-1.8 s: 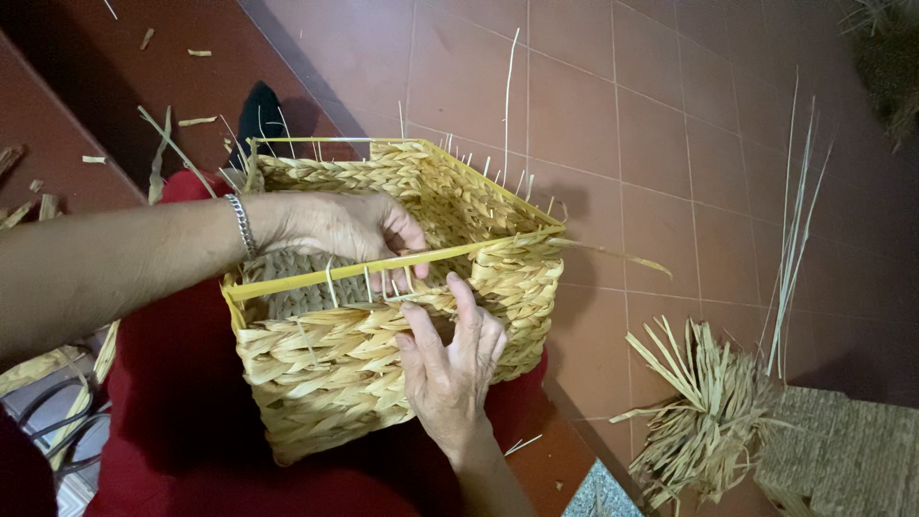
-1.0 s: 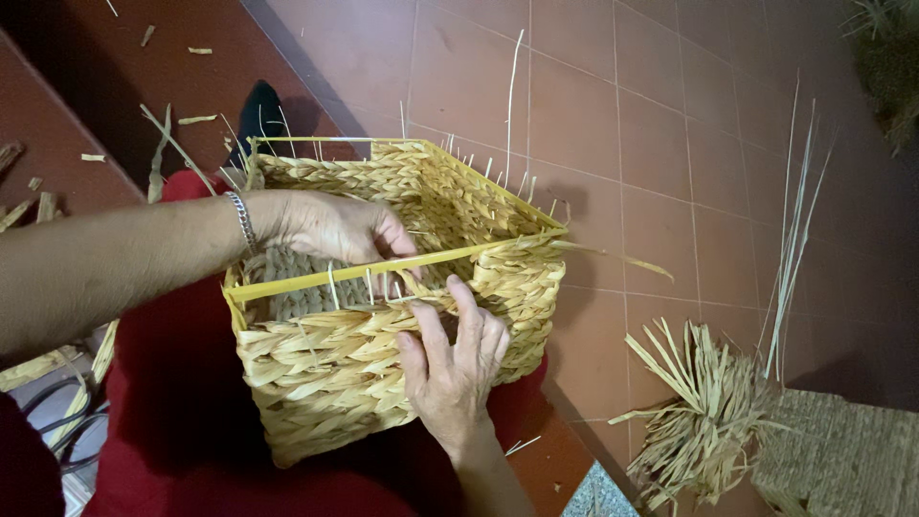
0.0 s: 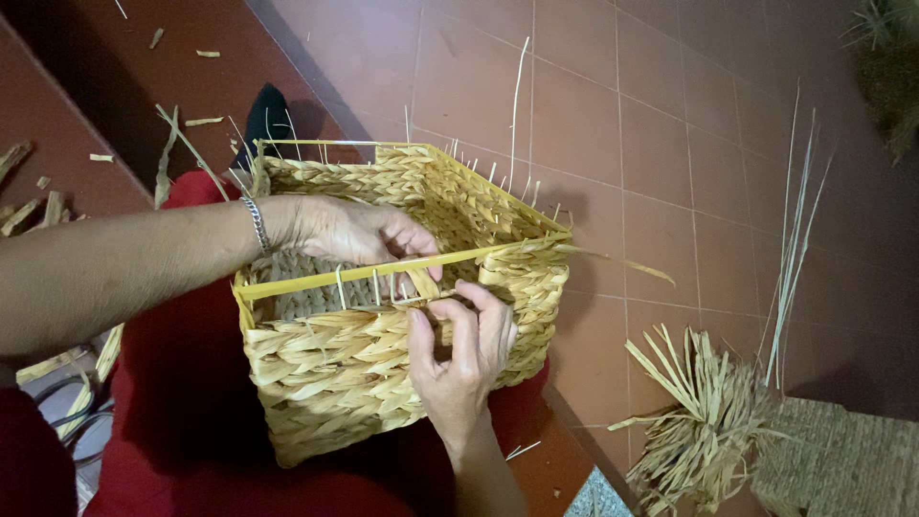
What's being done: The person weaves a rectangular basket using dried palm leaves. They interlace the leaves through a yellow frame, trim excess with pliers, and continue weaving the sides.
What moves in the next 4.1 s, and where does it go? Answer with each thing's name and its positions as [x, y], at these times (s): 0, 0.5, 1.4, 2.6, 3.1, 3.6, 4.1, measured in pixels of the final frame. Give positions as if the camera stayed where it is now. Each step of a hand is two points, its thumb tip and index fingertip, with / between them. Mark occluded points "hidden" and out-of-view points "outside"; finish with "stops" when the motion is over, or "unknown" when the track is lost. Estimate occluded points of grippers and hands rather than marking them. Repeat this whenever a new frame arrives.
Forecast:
left hand: [407, 292]/[435, 283] [403, 280]/[421, 281] [406, 281]/[419, 292] [400, 253]/[432, 256] [382, 279]/[409, 281] [397, 278]/[416, 273] [389, 296]/[408, 287]
right hand: [418, 313]/[439, 303] [398, 359]/[408, 357] [416, 320]/[416, 308] [404, 291]/[407, 274] [412, 328]/[407, 307] [407, 331]/[403, 306] [406, 334]/[400, 309]

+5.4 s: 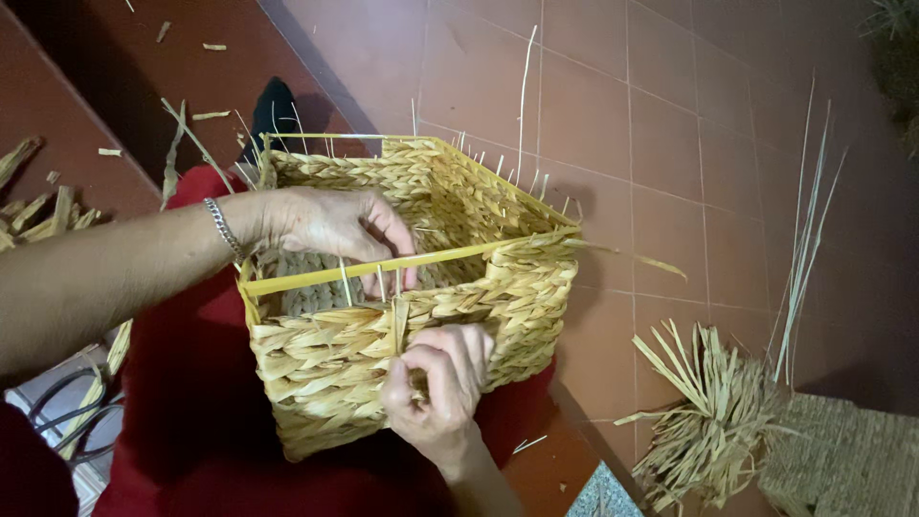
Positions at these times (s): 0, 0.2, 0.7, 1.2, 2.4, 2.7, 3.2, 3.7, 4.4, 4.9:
left hand: [395, 278]/[413, 285] [413, 223]/[432, 245] [398, 296]/[429, 279] [399, 297]/[437, 280] [407, 261]/[414, 265] [383, 292]/[406, 285] [366, 283]/[412, 276] [390, 294]/[420, 284] [385, 292]/[390, 291] [391, 295]/[394, 296]
right hand: [399, 353]/[410, 352] [394, 352]/[409, 350] [387, 331]/[386, 313] [408, 346]/[402, 339] [409, 308]/[435, 269] [403, 326]/[408, 303] [400, 325]/[402, 300] [402, 328]/[403, 303] [403, 325]/[410, 305] [406, 305]/[421, 303]

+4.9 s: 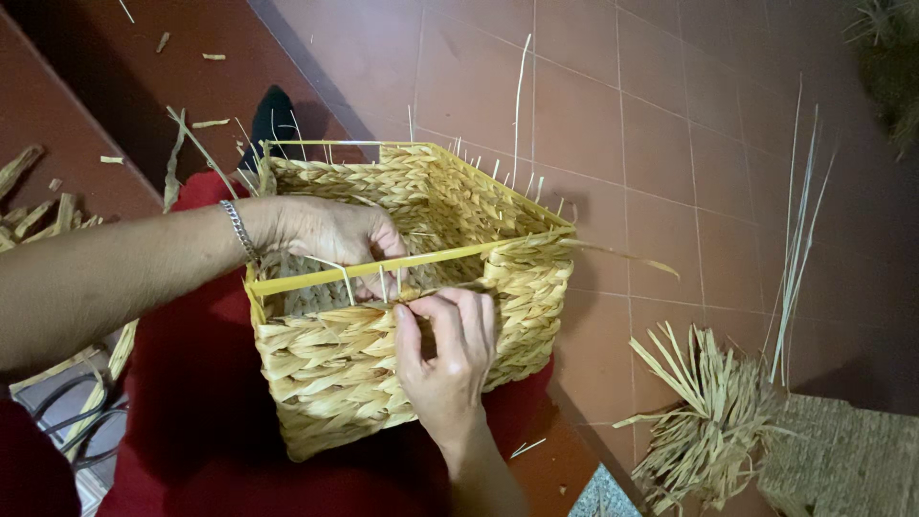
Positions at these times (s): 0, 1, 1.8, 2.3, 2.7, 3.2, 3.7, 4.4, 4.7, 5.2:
woven rectangular basket: [406, 293] [399, 295] [374, 290] [364, 296] [355, 300] [359, 300] [352, 298] [323, 291] [296, 219] [238, 202]
left hand: [389, 297]/[392, 299] [387, 301]/[422, 277] [369, 288]/[385, 286] [339, 265]/[357, 268] [332, 287]/[351, 287] [340, 295]/[357, 294] [336, 288]/[360, 281] [299, 202]/[284, 205] [281, 93]/[252, 98] [174, 12]/[144, 38]
right hand: [405, 306]/[419, 303] [403, 331]/[410, 340] [483, 324]/[490, 320] [429, 310]/[432, 291] [424, 324]/[423, 306] [428, 328]/[420, 304] [405, 325]/[419, 300] [526, 310]/[524, 292] [520, 273]/[508, 261] [437, 239]/[430, 247]

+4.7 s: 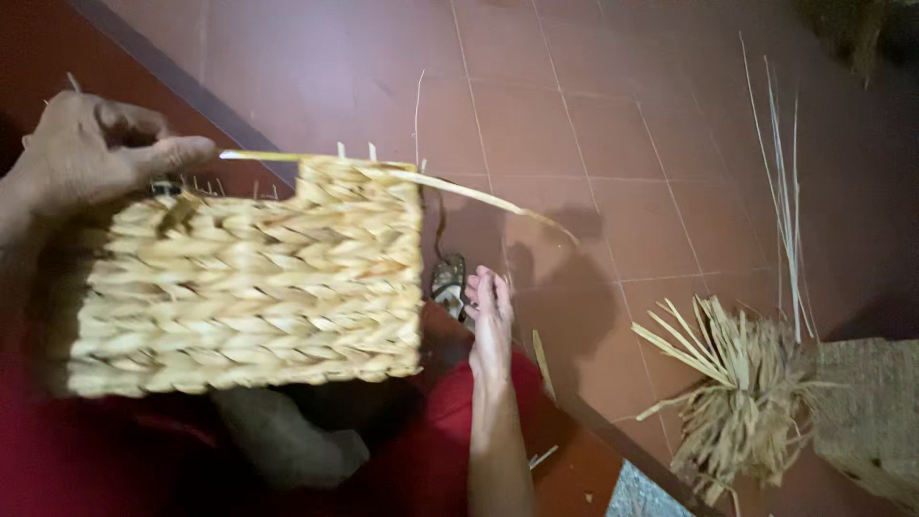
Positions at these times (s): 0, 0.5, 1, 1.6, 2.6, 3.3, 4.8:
woven rectangular basket: [244, 273] [189, 270] [219, 226] [361, 303] [381, 295] [381, 292] [402, 304]
left hand: [200, 157]/[176, 168] [89, 108]/[66, 138] [68, 85]/[62, 116] [228, 208]/[252, 194] [209, 250]/[212, 237] [262, 245]/[261, 235] [304, 235]/[300, 234]
right hand: [492, 280]/[481, 271] [411, 268]/[409, 278] [444, 249]/[450, 260] [507, 331]/[542, 328] [357, 278]/[350, 269] [277, 281]/[278, 241] [369, 271]/[390, 286]

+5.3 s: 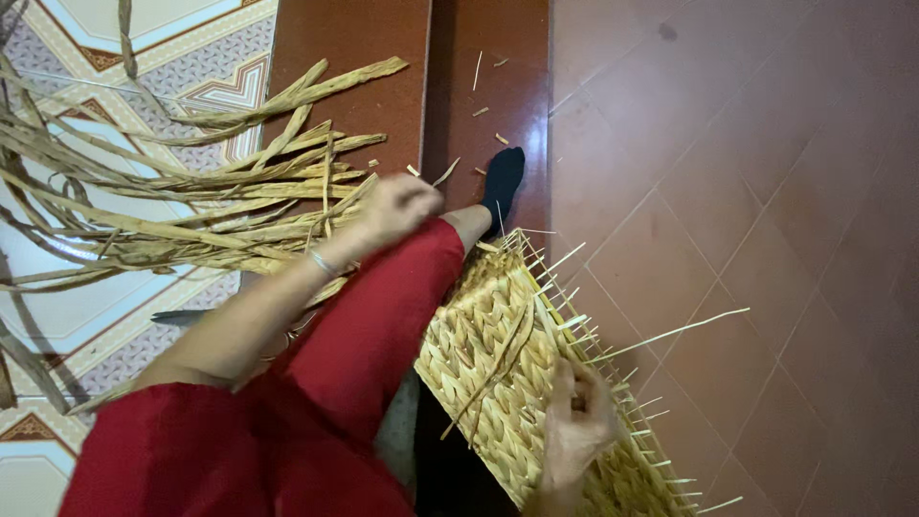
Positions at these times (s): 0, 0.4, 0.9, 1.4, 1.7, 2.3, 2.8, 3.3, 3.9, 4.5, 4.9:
woven rectangular basket: [531, 391] [532, 388] [534, 389] [543, 394] [547, 396] [512, 373] [535, 390] [534, 395] [531, 394] stops
dried palm leaf strip: hidden [318, 241] [312, 248] [386, 246] [431, 333] [571, 380] [547, 401] [543, 396] [545, 376] [538, 343] [525, 339]
left hand: [444, 196]/[444, 195] [361, 202]/[344, 196] [370, 182]/[346, 176] [420, 243]/[427, 251] [449, 339]/[438, 361] [488, 267]/[497, 258] [491, 286]/[492, 277] [477, 299]/[489, 286] [507, 287]/[514, 279] [508, 290]/[523, 299] [509, 292]/[510, 292]
right hand: [565, 366]/[561, 374] [583, 375]/[580, 380] [554, 365]/[554, 370] [505, 346]/[507, 333] [509, 343]/[502, 312] [714, 506]/[680, 453] [525, 299]/[526, 300] [505, 295]/[509, 297] [486, 318]/[493, 326] [540, 309]/[547, 311] [531, 311]/[535, 317]

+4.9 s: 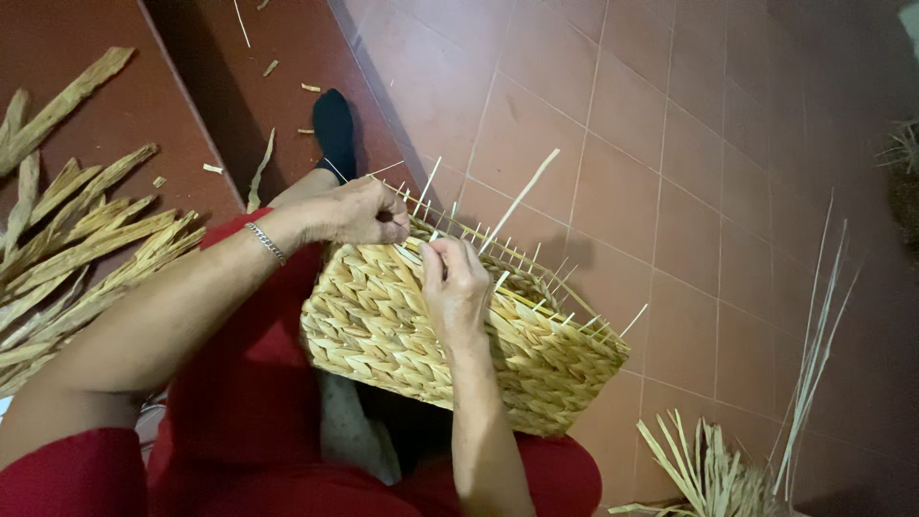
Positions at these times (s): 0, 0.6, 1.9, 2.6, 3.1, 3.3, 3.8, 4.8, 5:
dried palm leaf strip: [434, 273] [424, 309] hidden hidden hidden hidden hidden hidden hidden
left hand: [398, 238]/[399, 237] [393, 248]/[397, 245] [405, 251]/[424, 239] [392, 275]/[425, 253] [399, 260]/[410, 259] [388, 259]/[397, 250] [418, 254]/[424, 239] [397, 268]/[441, 256] [407, 279]/[444, 263]
right hand: [424, 245]/[431, 248] [425, 260]/[433, 277] [391, 305]/[423, 288] [437, 265]/[439, 260] [435, 265]/[446, 274] [434, 271]/[447, 287] [465, 295]/[480, 298] [444, 284]/[444, 267] [440, 272]/[438, 264]

